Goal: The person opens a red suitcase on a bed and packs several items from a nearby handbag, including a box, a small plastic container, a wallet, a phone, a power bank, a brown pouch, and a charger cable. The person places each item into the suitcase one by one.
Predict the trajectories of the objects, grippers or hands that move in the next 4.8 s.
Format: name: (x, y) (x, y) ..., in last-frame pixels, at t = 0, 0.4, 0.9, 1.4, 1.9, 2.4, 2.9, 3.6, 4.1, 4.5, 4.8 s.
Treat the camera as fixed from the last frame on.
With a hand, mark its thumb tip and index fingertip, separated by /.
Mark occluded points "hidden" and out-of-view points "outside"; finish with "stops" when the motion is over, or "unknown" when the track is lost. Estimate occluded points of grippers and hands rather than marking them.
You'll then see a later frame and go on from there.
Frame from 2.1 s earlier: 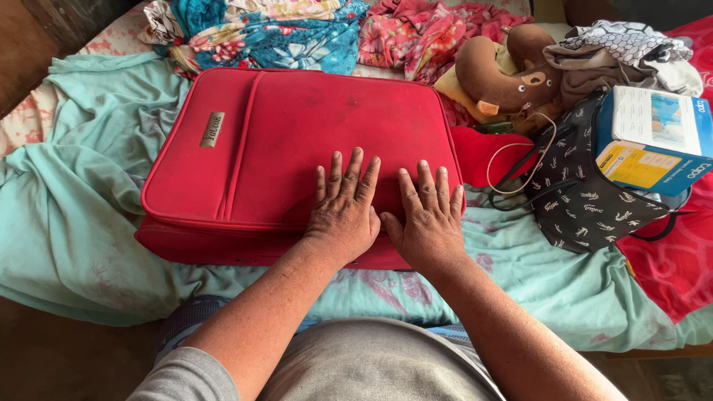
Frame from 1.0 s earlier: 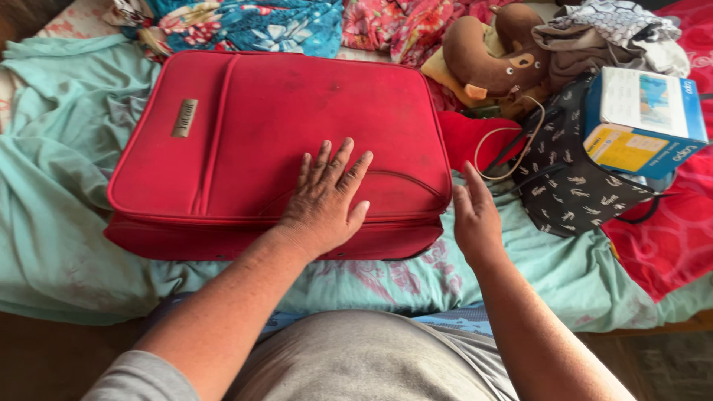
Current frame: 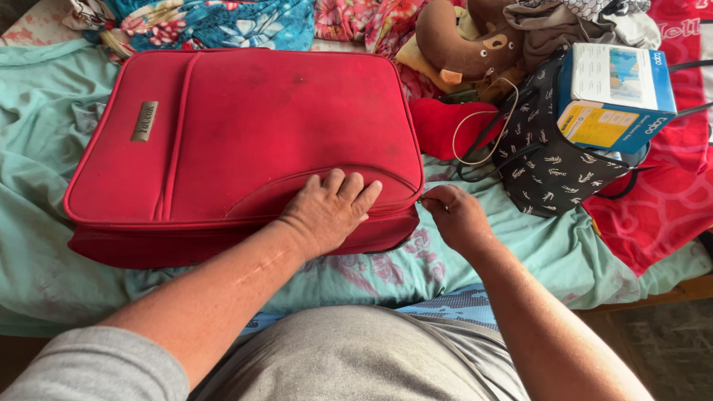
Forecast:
red suitcase: (247, 150) (261, 146) (260, 151) (266, 145) (257, 152) (252, 151) (251, 147) (278, 142) (313, 142) (306, 142) (291, 150)
left hand: (366, 218)/(379, 179) (357, 214)/(377, 185) (355, 220)/(371, 187) (355, 218)/(366, 182) (267, 238)/(271, 190) (238, 230)/(230, 172) (238, 218)/(241, 184) (131, 175)/(136, 145) (187, 258)/(101, 197) (169, 263)/(154, 248) (153, 262)/(154, 253)
right hand: (427, 203)/(427, 199) (442, 195)/(442, 191) (430, 212)/(429, 207) (442, 179)/(441, 178) (426, 197)/(433, 177) (439, 169)/(424, 173) (419, 155)/(401, 161) (453, 130)/(417, 139) (482, 153)/(474, 156) (265, 247)/(242, 200) (179, 277)/(124, 238)

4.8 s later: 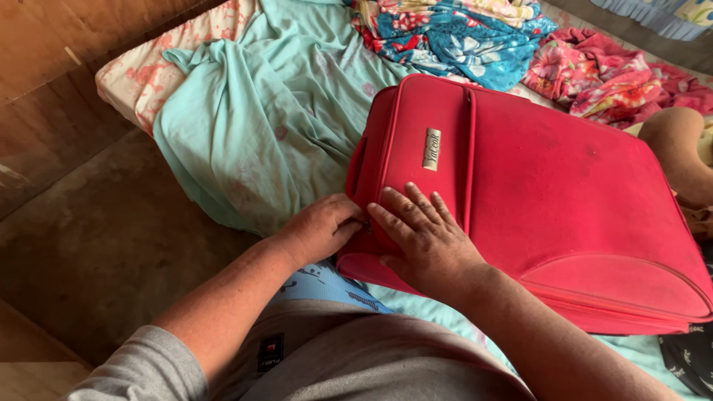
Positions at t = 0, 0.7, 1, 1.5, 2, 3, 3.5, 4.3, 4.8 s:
red suitcase: (526, 207) (521, 191) (532, 187) (531, 196) (524, 203) (503, 180) (500, 197) (474, 170) (510, 183)
left hand: (358, 226)/(360, 218) (363, 171)/(362, 167) (372, 126)/(375, 126) (390, 88)/(398, 86) (406, 83)/(408, 80) (423, 109)/(404, 65) (410, 111)/(392, 73) (391, 242)/(439, 196) (384, 156)/(408, 135)
right hand: (386, 259)/(372, 202) (390, 249)/(375, 213) (398, 249)/(381, 214) (400, 263)/(383, 242) (418, 234)/(389, 213) (431, 79)/(431, 83) (435, 72)/(447, 61) (640, 313)/(623, 285) (509, 327)/(511, 329)

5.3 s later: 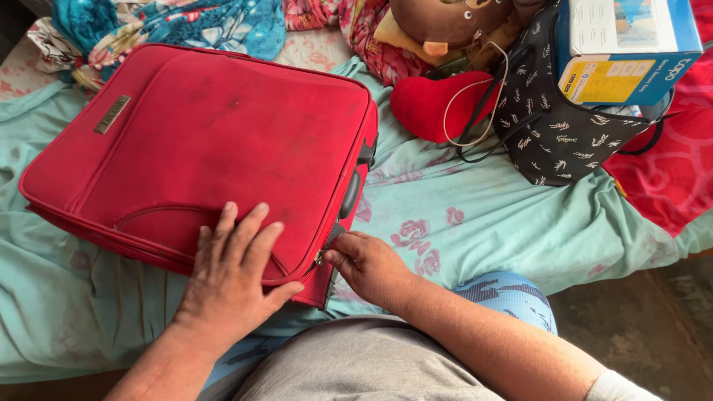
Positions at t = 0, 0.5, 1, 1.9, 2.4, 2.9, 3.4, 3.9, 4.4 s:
red suitcase: (209, 167) (213, 175) (204, 159) (200, 152) (212, 173) (198, 181) (201, 182) (238, 177) (229, 177)
left hand: (299, 288)/(276, 219) (304, 285)/(288, 231) (348, 189)/(342, 126) (339, 177)/(334, 131) (60, 181)/outside (66, 204)/(31, 195) (41, 207)/outside (32, 177)/(42, 184) (40, 209)/(52, 217)
right hand: (328, 256)/(332, 253) (369, 187)/(368, 185) (379, 149)/(369, 142) (366, 88)/(368, 79) (334, 230)/(326, 248) (300, 241)/(307, 253) (323, 248)/(328, 256) (353, 245)/(366, 244) (408, 205)/(402, 210)

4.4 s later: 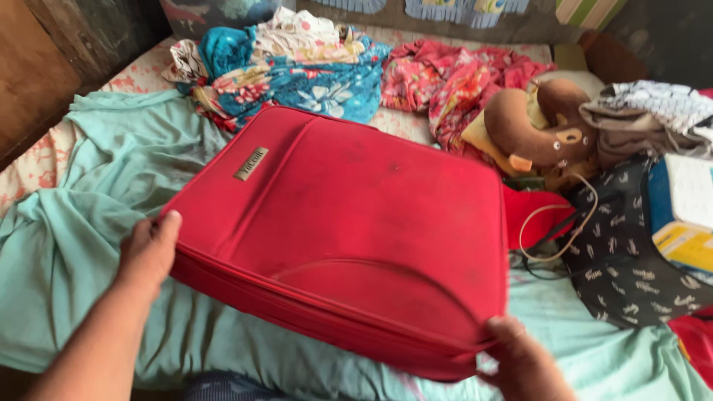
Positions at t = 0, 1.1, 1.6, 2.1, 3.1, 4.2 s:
red suitcase: (343, 239) (396, 268) (397, 270) (390, 283) (382, 247) (385, 254)
left hand: (175, 214)/(171, 220) (379, 341)/(371, 262) (323, 345)/(336, 264) (316, 289)/(335, 261) (298, 129)/(281, 68) (242, 284)/(225, 236)
right hand: (501, 324)/(491, 325) (411, 340)/(426, 277) (455, 352)/(435, 305) (519, 308)/(511, 258) (502, 125)/(547, 84) (516, 269)/(535, 230)

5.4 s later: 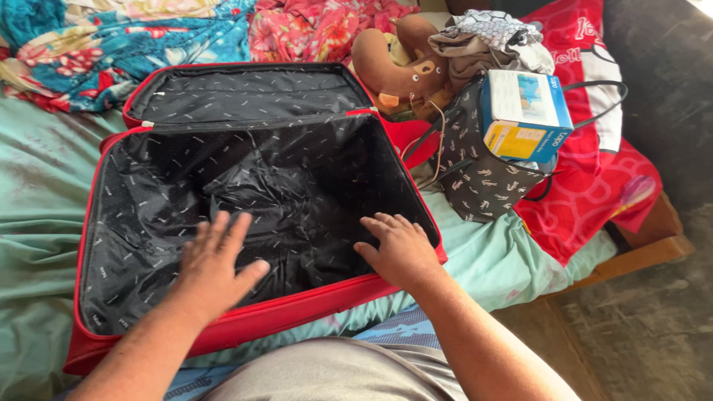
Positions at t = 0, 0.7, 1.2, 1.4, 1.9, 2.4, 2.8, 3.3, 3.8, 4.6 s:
blue and white Tapo box: (524, 114) (524, 114) (524, 114) (524, 114) (524, 114) (524, 114) (524, 114) (522, 106) (548, 67) (295, 211)
left hand: (265, 267)/(247, 211) (252, 298)/(251, 272) (242, 249)/(237, 248) (227, 229)/(227, 229) (202, 253)/(186, 240) (274, 267)/(264, 237) (276, 281)/(273, 261) (278, 276)/(266, 226) (275, 277)/(261, 226) (206, 247)/(184, 230)
right hand: (357, 247)/(366, 217) (357, 257)/(358, 243) (354, 255)/(360, 234) (353, 248)/(361, 229) (346, 244)/(353, 226) (469, 145)/(476, 132) (570, 110)/(570, 118) (566, 109)/(543, 114) (594, 93)/(573, 97) (334, 196)/(331, 203)

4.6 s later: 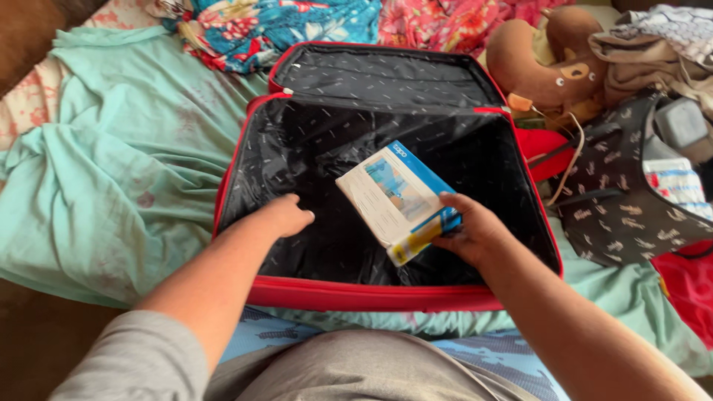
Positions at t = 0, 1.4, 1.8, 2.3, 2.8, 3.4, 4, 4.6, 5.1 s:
blue and white Tapo box: (400, 202) (334, 198) (318, 191) (321, 193) (317, 179) (281, 151) (283, 152) (289, 161) (289, 161)
left hand: (309, 215)/(293, 195) (294, 165)/(298, 165) (302, 167)/(301, 165) (303, 177)/(311, 166) (301, 185)/(299, 160) (292, 183)/(295, 163) (304, 203)/(296, 160) (309, 232)/(308, 183) (315, 229)/(318, 198)
right hand: (446, 196)/(437, 202) (354, 204)/(374, 197) (336, 199)/(356, 187) (349, 188)/(344, 207) (342, 187)/(345, 196) (312, 164)/(316, 156) (319, 195)/(329, 183) (380, 296)/(374, 253) (385, 303)/(375, 268)

